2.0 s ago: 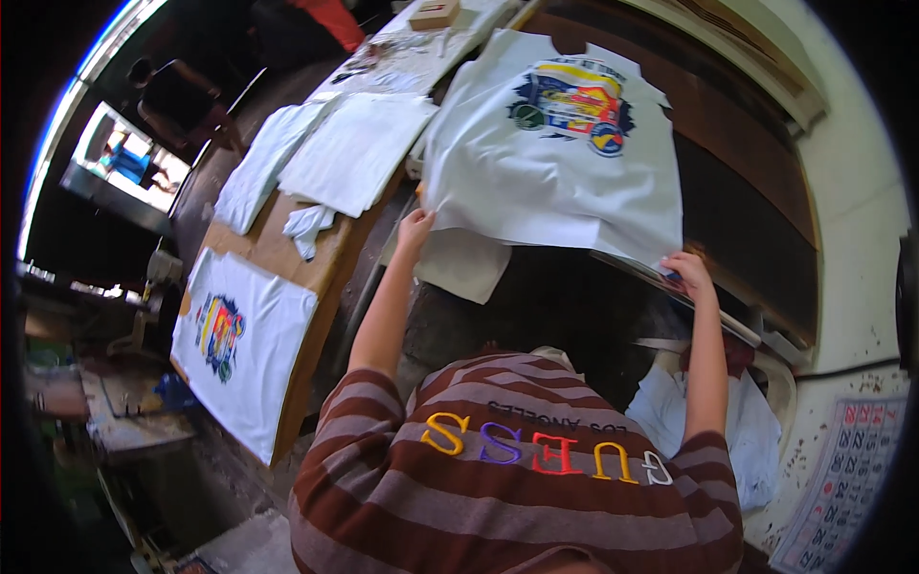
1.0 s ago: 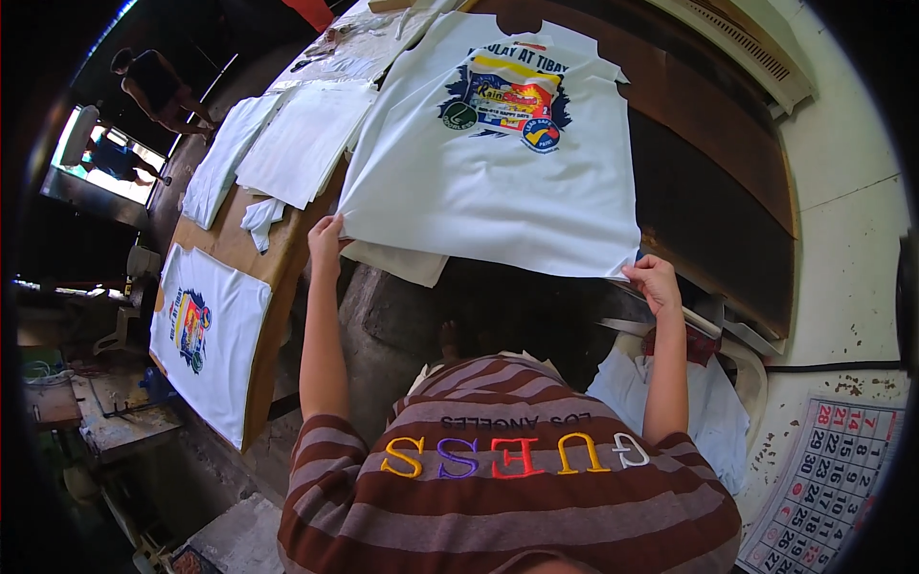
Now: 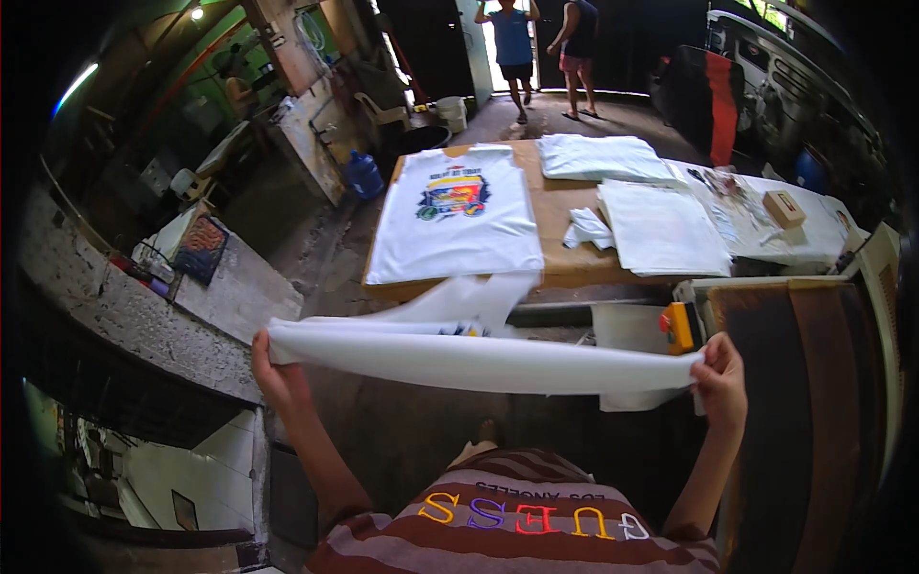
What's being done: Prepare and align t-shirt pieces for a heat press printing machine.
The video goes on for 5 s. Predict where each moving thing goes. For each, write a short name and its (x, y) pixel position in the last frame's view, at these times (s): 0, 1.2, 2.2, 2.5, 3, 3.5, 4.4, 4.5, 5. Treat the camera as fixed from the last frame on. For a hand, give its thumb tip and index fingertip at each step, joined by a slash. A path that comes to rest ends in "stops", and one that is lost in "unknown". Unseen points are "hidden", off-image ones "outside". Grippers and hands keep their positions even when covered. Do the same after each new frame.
white shirt panel with colorful print: (481, 349) (539, 441) (444, 180) (471, 160) (454, 111) (458, 187) (490, 253) stops
left hand: (258, 336)/(266, 329) (281, 432)/(291, 430) (280, 169)/(277, 169) (346, 95)/(348, 94) (327, 143)/(323, 144) (368, 283)/(367, 279) (528, 238)/(538, 231) (569, 262)/(581, 260) (591, 550)/(588, 560)
right hand: (694, 366)/(712, 356) (692, 326)/(705, 322) (661, 119)/(673, 120) (581, 48)/(586, 47) (546, 123)/(550, 121) (539, 264)/(543, 261) (547, 441)/(548, 438) (554, 478)/(555, 475) outside

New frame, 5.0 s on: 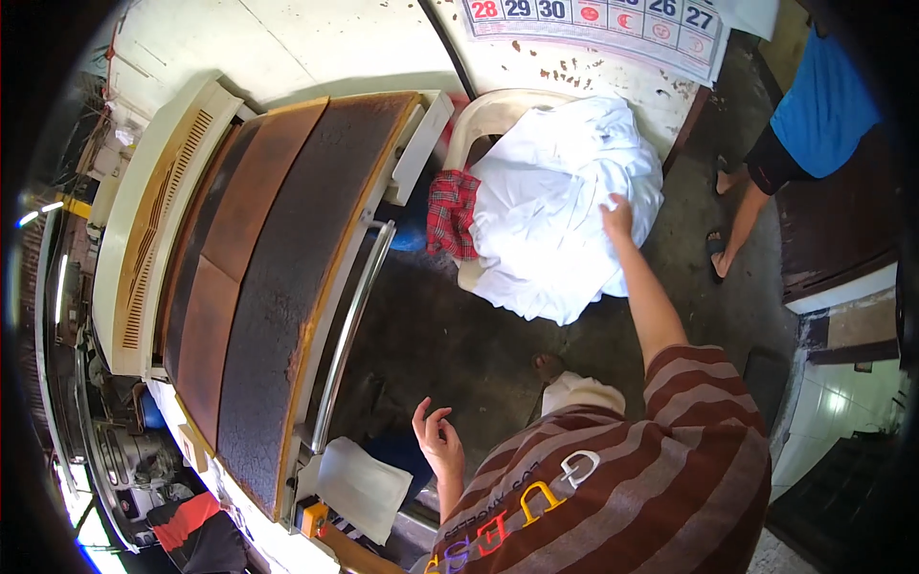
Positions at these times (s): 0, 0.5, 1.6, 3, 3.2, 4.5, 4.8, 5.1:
blank white shirt panel: (567, 215) (550, 229) (510, 287) (372, 481) (330, 504) (284, 396) (257, 428) (164, 458)
blank white shirt panel: hidden hidden hidden (521, 133) (378, 159) (186, 366) stops
left hand: (441, 422)/(447, 412) (452, 338)/(458, 328) (479, 251)/(479, 264) outside/(293, 567) (259, 558)/(254, 548) (309, 489)/(304, 495) (252, 513)/(258, 509) (152, 537)/(142, 531)
right hand: (600, 204)/(612, 195) (562, 201)/(557, 201) (482, 245)/(504, 237) outside/(402, 8) (259, 91)/(257, 95) (356, 334)/(372, 321) (285, 282)/(286, 283) (143, 216)/(144, 216)

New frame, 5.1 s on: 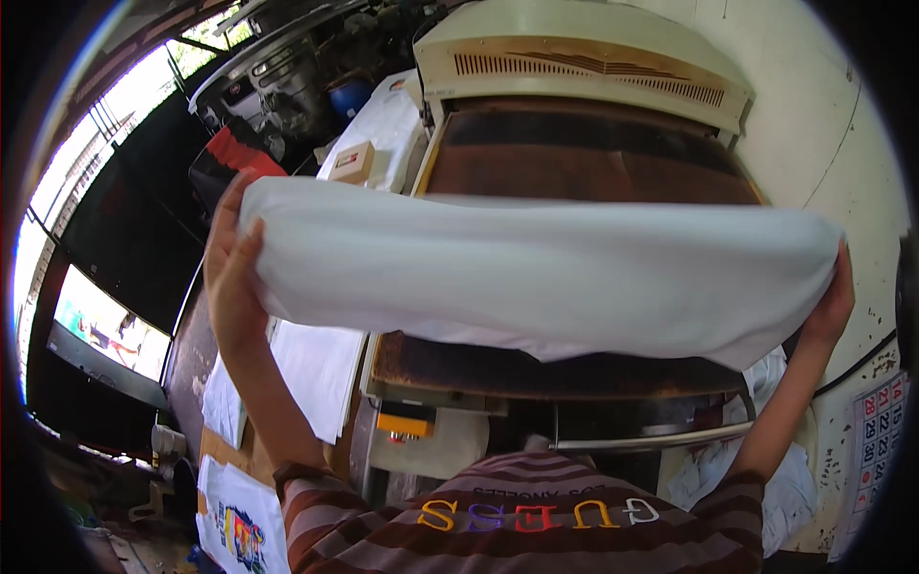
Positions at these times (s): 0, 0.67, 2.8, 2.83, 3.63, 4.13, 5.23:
blank white shirt panel: (538, 273) (530, 65) (527, 230) stops
blank white shirt panel: (764, 376) (764, 376) (764, 376) (764, 376) (805, 371) (840, 400) (797, 284)
left hand: (273, 222)/(259, 173) (367, 62)/(359, 41) (411, 336)/(411, 323) (419, 349)/(421, 337) (740, 379)/(733, 386) (790, 298)/(799, 303) (736, 110)/(697, 58)
right hand: (840, 251)/(825, 229) (709, 59)/(698, 55) (668, 340)/(672, 337) (678, 347)/(681, 344) (763, 394)/(763, 393) (867, 365)/(862, 354) unknown

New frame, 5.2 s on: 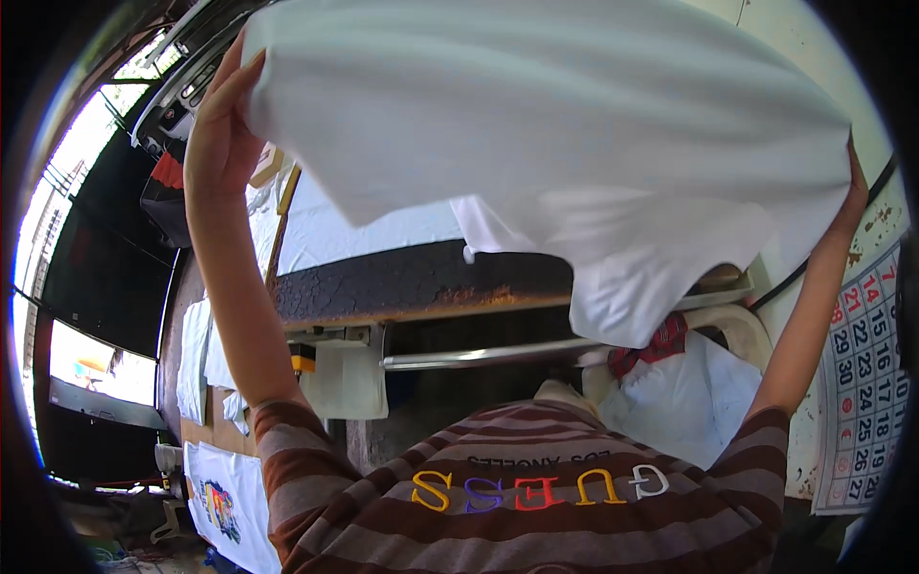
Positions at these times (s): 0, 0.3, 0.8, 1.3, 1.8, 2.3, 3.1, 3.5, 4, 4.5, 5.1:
blank white shirt panel: (560, 136) (584, 91) (580, 66) (582, 92) (586, 132) (592, 144) (570, 145) stops
printed transfer paper sheet: hidden hidden hidden hidden hidden hidden (230, 337) (245, 336) (204, 347) (175, 208) (373, 157)
left hand: (244, 63)/(261, 32) outside outside (490, 89)/(474, 79) (505, 182)/(497, 173) (509, 208)/(509, 208) (272, 361)/(271, 358) (270, 384)/(277, 393) (183, 350)/(188, 349) (152, 250)/(157, 233) (335, 200)/(333, 199)
right hand: (842, 141)/(828, 120) (836, 97)/(831, 78) (714, 12)/(709, 4) (685, 91)/(684, 86) (684, 176)/(686, 167) (707, 200)/(709, 186) (666, 188)/(663, 176) (515, 226)/(508, 213) (331, 282)/(334, 279) (284, 215)/(284, 222) (442, 174)/(445, 170)

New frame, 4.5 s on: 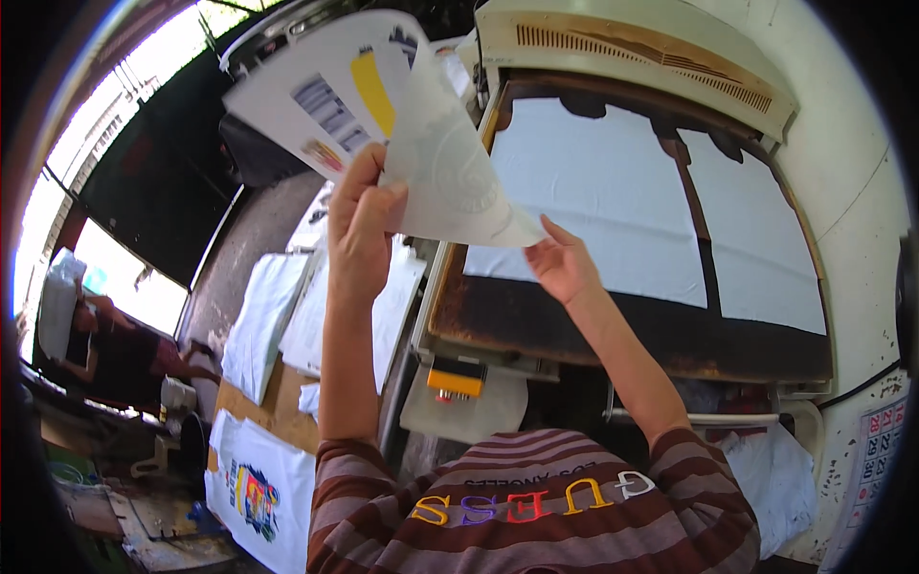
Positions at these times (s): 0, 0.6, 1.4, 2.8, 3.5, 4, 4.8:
printed transfer paper sheet: (395, 136) (583, 177) (580, 165) stops
printed transfer paper sheet: (359, 316) (359, 316) (359, 316) (338, 333) (530, 225) (768, 190) (754, 210)
left hand: (387, 188)/(404, 163) (528, 207)/(521, 203) (523, 191)/(517, 186) (360, 385)/(361, 390) (591, 355)/(608, 331) (728, 241)/(730, 234) (715, 230)/(710, 223)
right hand: (542, 217)/(531, 224) (647, 223)/(647, 218) (644, 207)/(649, 203) (634, 262)/(629, 254) (627, 237)/(576, 251) (789, 244)/(786, 244) (783, 249)/(783, 243)

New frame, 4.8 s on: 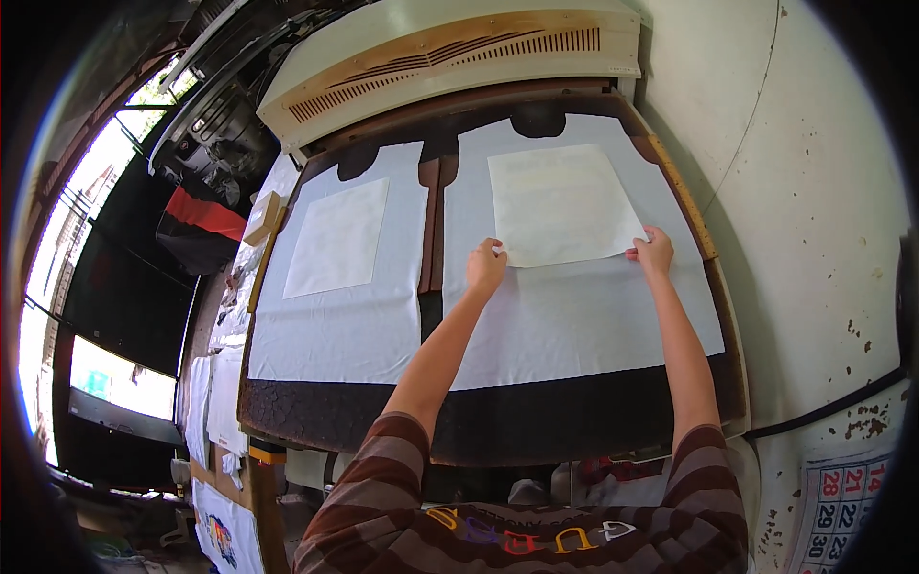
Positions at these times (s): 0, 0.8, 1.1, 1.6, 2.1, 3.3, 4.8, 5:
dark sliding heat press tray with metal handle: (459, 287) (459, 287) (459, 287) (459, 287) (442, 290) (447, 227) (413, 158) (421, 144)
left hand: (502, 255)/(499, 246) (509, 264)/(502, 256) (509, 267)/(504, 260) (453, 411)/(455, 397) (372, 475)/(371, 472) (367, 358)/(364, 352) (323, 381)/(336, 395) (321, 383)/(332, 395)
right hand: (638, 240)/(643, 228) (648, 253)/(645, 240) (648, 258)/(642, 245) (592, 367)/(586, 358) (499, 488)/(501, 483) (486, 355)/(494, 361) (432, 170)/(447, 174) (432, 156)/(447, 159)

